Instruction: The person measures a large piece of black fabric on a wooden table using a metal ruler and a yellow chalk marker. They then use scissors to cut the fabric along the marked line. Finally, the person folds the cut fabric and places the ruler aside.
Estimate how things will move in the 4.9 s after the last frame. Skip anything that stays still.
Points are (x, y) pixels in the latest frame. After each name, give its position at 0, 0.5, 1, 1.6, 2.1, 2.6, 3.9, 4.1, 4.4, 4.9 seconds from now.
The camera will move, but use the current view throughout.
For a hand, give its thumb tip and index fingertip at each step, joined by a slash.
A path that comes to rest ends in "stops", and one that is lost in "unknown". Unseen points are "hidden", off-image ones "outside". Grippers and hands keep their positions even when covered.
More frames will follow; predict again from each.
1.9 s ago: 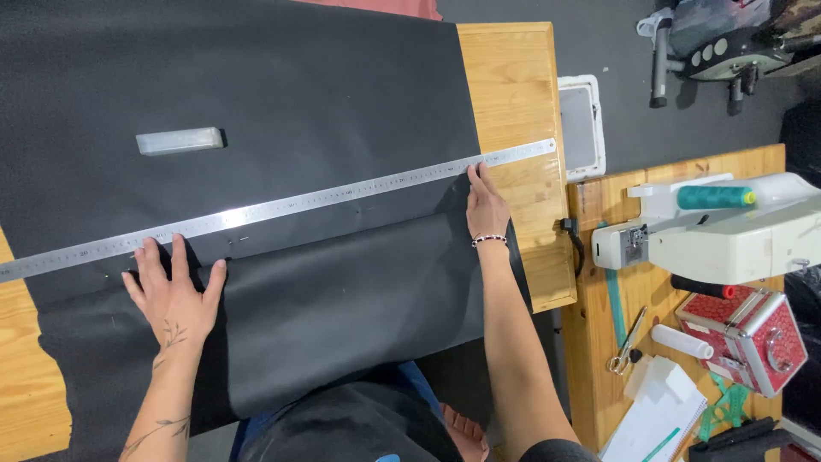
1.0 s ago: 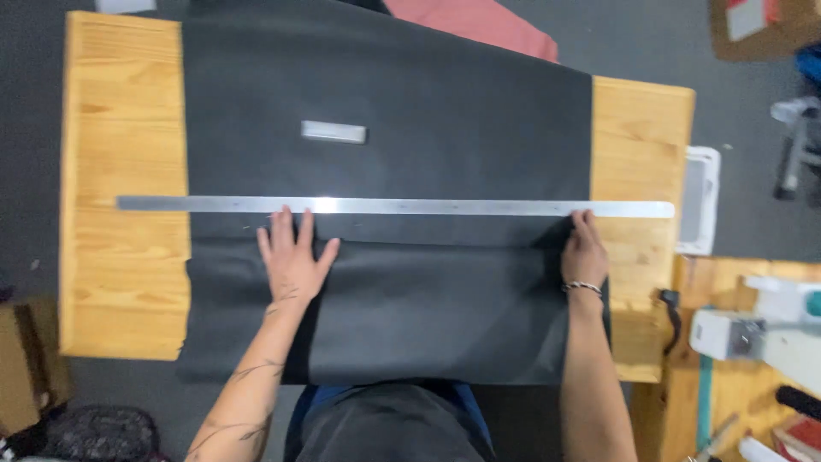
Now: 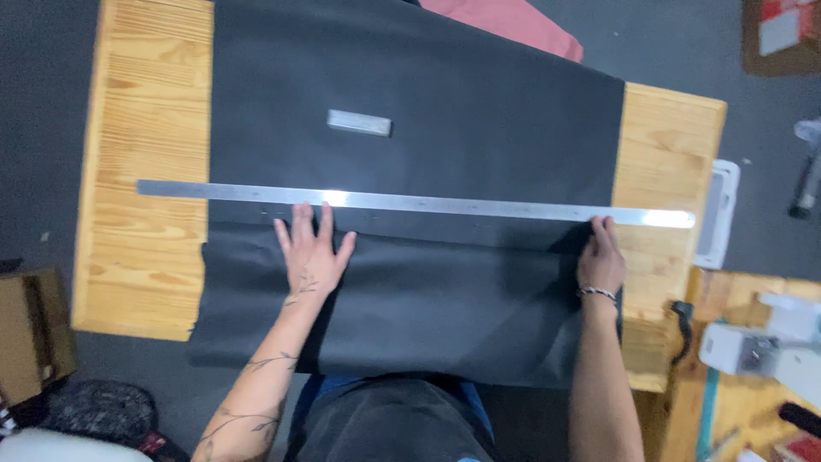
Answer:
long metal ruler: (416, 204) (392, 201) (399, 200) (399, 200) (396, 199) (397, 200) (434, 207) (463, 210) (465, 210) (474, 211)
left hand: (353, 234)/(328, 206) (351, 231)/(325, 204) (352, 232)/(326, 204) (350, 230)/(324, 203) (350, 231)/(326, 203) (352, 230)/(326, 203) (455, 194)/(516, 197) (495, 194)/(552, 204) (506, 201)/(562, 214) (485, 208)/(567, 212)
right hand: (595, 239)/(595, 215) (589, 238)/(591, 214) (590, 237)/(592, 213) (589, 236)/(593, 213) (591, 236)/(593, 213) (560, 215)/(588, 220) (536, 213)/(601, 218) (539, 214)/(597, 219) (543, 212)/(593, 219) (614, 258)/(622, 245)

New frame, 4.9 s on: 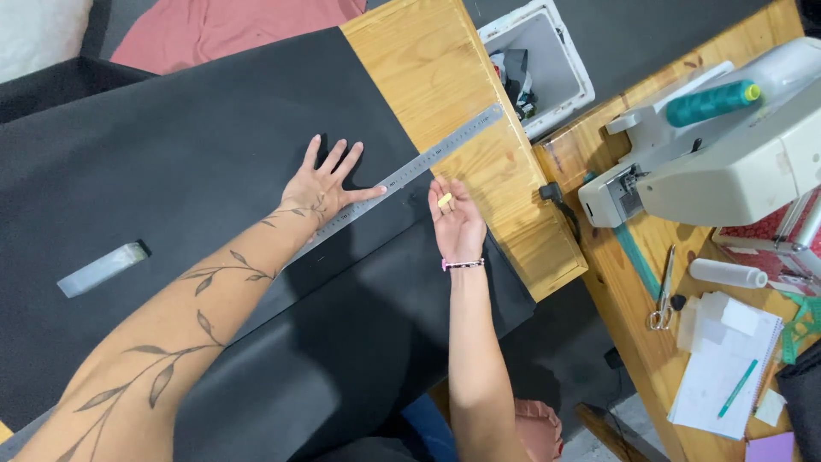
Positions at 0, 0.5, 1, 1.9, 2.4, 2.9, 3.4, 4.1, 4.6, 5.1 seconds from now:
long metal ruler: (290, 261) (293, 257) (301, 252) (308, 248) (309, 247) (310, 247) (310, 245) (312, 245) (313, 241) (256, 276)
yellow chalk: (445, 201) (442, 197) (421, 184) (434, 174) (432, 172) (408, 190) (411, 188) (339, 234) (324, 244) (328, 243)
left hand: (302, 246)/(380, 191) (302, 238)/(375, 190) (303, 235)/(375, 189) (312, 228)/(380, 189) (314, 225)/(380, 190) (314, 223)/(379, 190) (312, 223)/(381, 188) (317, 220)/(381, 188) (324, 220)/(383, 187) (201, 311)/(269, 268)
right hand: (454, 200)/(452, 182) (444, 194)/(447, 181) (427, 189)/(428, 178) (433, 177)/(435, 170) (436, 176)/(434, 167) (408, 194)/(408, 184) (408, 191)/(413, 184) (339, 243)/(338, 237) (323, 246)/(327, 241) (324, 243)/(327, 240)

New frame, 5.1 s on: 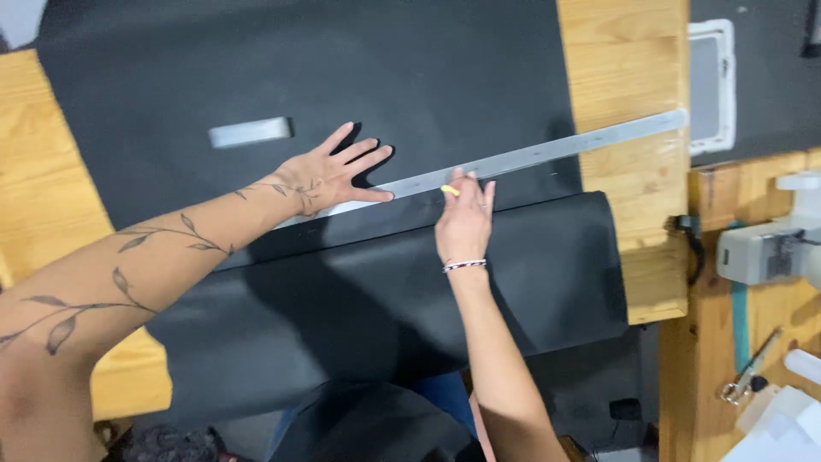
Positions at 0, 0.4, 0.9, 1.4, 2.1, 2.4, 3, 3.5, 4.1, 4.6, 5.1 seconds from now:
long metal ruler: (372, 196) (373, 195) (361, 199) (357, 201) (358, 200) (360, 200) (338, 208) (318, 211) (308, 210) (317, 210) (319, 208)
yellow chalk: (450, 191) (450, 192) (452, 189) (441, 197) (336, 226) (291, 235) (341, 225) (338, 221) (303, 229) (294, 238) (295, 233)
left hand: (309, 209)/(386, 193) (303, 209)/(383, 191) (314, 203)/(389, 189) (313, 167)/(394, 186) (311, 169)/(392, 189) (314, 173)/(394, 187) (310, 186)/(386, 191) (216, 210)/(273, 217) (172, 205)/(261, 215) (165, 237)/(261, 217) (169, 239)/(263, 215)
right hand: (447, 190)/(450, 188) (447, 193)/(450, 190) (450, 193)/(453, 190) (440, 196)/(439, 194) (335, 220)/(336, 221) (294, 233)/(292, 231) (349, 222)/(345, 215) (345, 218)/(340, 204) (304, 234)/(306, 232) (291, 242)/(293, 231) (292, 240)/(301, 219)

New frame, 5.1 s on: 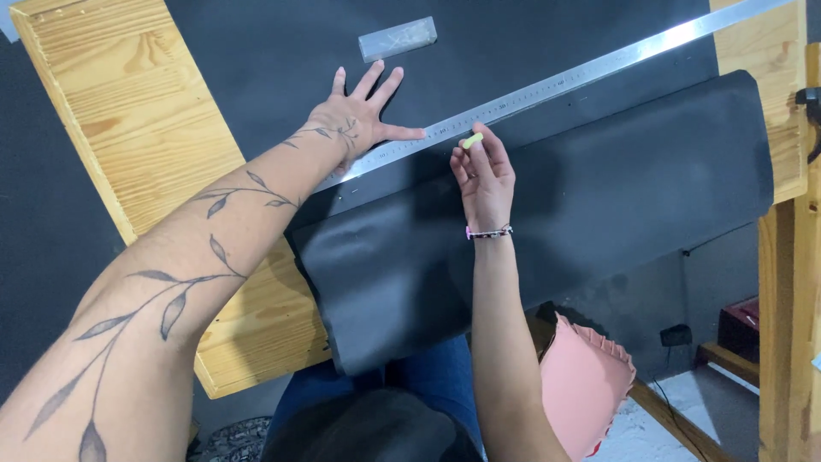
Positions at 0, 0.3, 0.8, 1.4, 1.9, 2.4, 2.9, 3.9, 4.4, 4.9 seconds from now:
long metal ruler: (494, 110) (496, 109) (498, 108) (497, 109) (497, 109) (500, 108) (504, 105) (466, 93) (467, 83) (419, 57)
yellow chalk: (472, 140) (459, 143) (453, 143) (399, 165) (341, 190) (317, 221) (289, 258) (512, 204) (507, 203) (494, 131)
left hand: (329, 171)/(423, 133) (331, 170)/(422, 132) (328, 171)/(421, 132) (328, 171)/(420, 133) (324, 172)/(420, 133) (327, 163)/(421, 133) (332, 170)/(423, 131) (358, 130)/(343, 125) (396, 113)/(360, 115) (375, 94)/(346, 99)
right hand: (475, 146)/(475, 125) (456, 144)/(461, 139) (450, 146)/(454, 142) (399, 165)/(405, 167) (341, 193)/(343, 197) (295, 218)/(303, 227) (294, 261)/(298, 265) (528, 204)/(527, 209) (524, 203)/(525, 208) (504, 135)/(509, 130)

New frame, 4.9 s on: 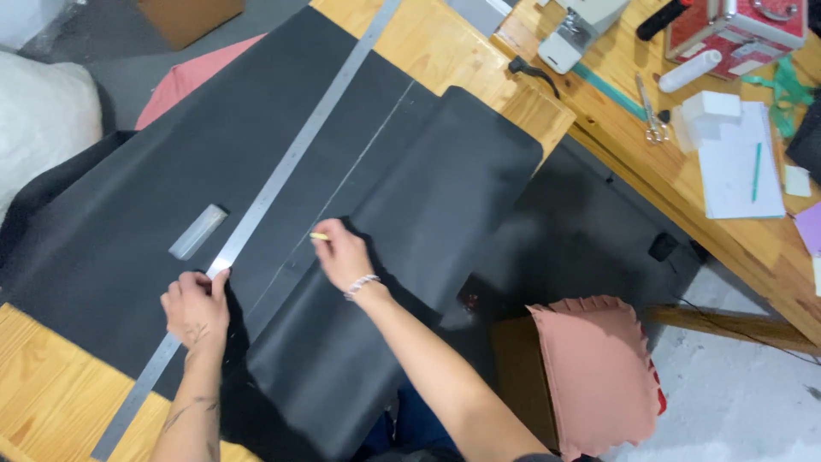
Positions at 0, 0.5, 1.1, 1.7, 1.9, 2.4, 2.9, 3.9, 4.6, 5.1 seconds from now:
long metal ruler: (254, 216) (233, 229) stops
yellow chalk: (319, 236) (303, 222) stops
metal scissors: (649, 110) (649, 110) (644, 109) (645, 148) (498, 225) (209, 424) (210, 445) (142, 458) (122, 461) (135, 456)
left hand: (221, 270)/(204, 286) (239, 266)/(229, 278) unknown
right hand: (316, 240)/(318, 234) (386, 240)/(381, 235) (652, 138)/(653, 136) (610, 169)/(619, 176) (469, 248)/(478, 254) (194, 451)/(209, 457) (191, 452)/(208, 455) outside (112, 456)/outside (126, 453)/outside

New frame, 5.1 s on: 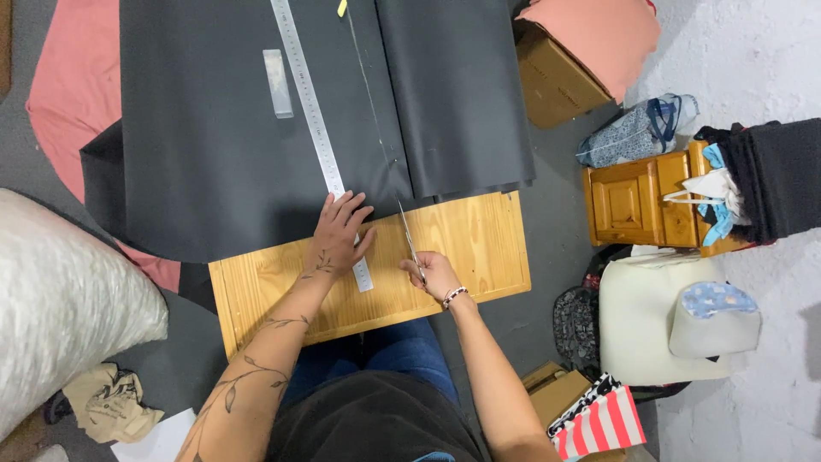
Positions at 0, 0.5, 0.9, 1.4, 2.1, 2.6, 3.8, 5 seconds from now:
metal scissors: (412, 245) (405, 226) (406, 225) (400, 213) (400, 202) (398, 192) (388, 154) (379, 113)
left hand: (374, 227)/(372, 210) (373, 227)/(371, 210) (374, 226)/(371, 209) (375, 220)/(367, 199) (276, 150)/(240, 125) stops
right hand: (400, 263)/(415, 278) (394, 243)/(407, 261) (394, 243)/(407, 260) (388, 232)/(405, 251) (384, 220)/(404, 239) (384, 214)/(402, 231) (372, 171)/(393, 197) (365, 127)/(384, 157)

